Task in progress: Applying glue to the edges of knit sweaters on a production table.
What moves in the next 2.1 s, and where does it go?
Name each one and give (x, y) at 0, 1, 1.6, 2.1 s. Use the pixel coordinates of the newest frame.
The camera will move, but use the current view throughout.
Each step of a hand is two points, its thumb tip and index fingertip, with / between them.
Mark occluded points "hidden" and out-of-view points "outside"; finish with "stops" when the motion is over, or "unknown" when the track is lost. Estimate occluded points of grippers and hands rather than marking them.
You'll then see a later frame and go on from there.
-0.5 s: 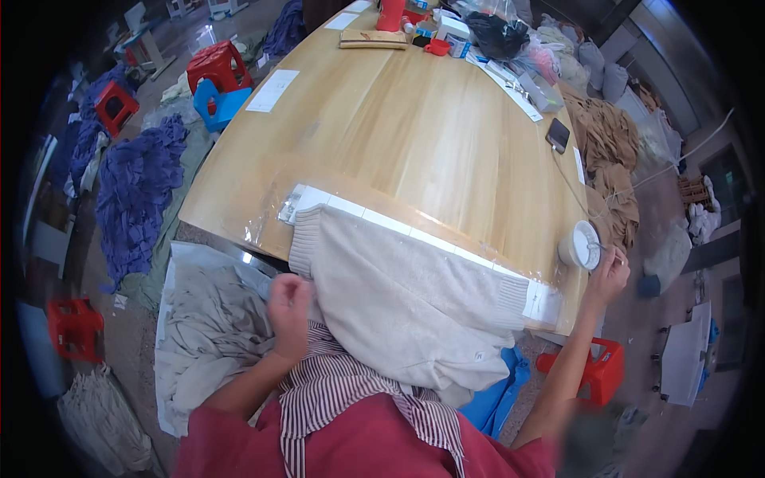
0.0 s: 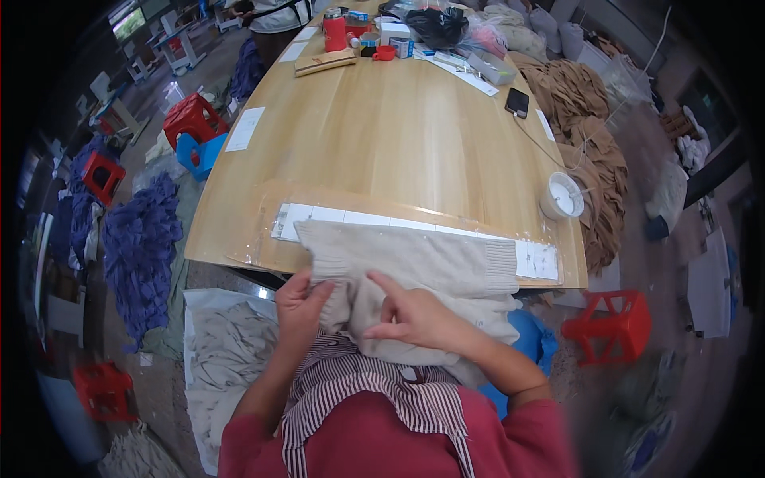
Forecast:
cream knit sweater: (412, 284) (400, 151) (407, 137) (396, 148)
left hand: (328, 286)/(327, 273) (307, 155)/(314, 152) (303, 171)/(289, 186) (296, 185)/(295, 182)
right hand: (378, 321)/(377, 277) (421, 237)/(418, 205) (449, 196)/(454, 192) (489, 222)/(483, 211)

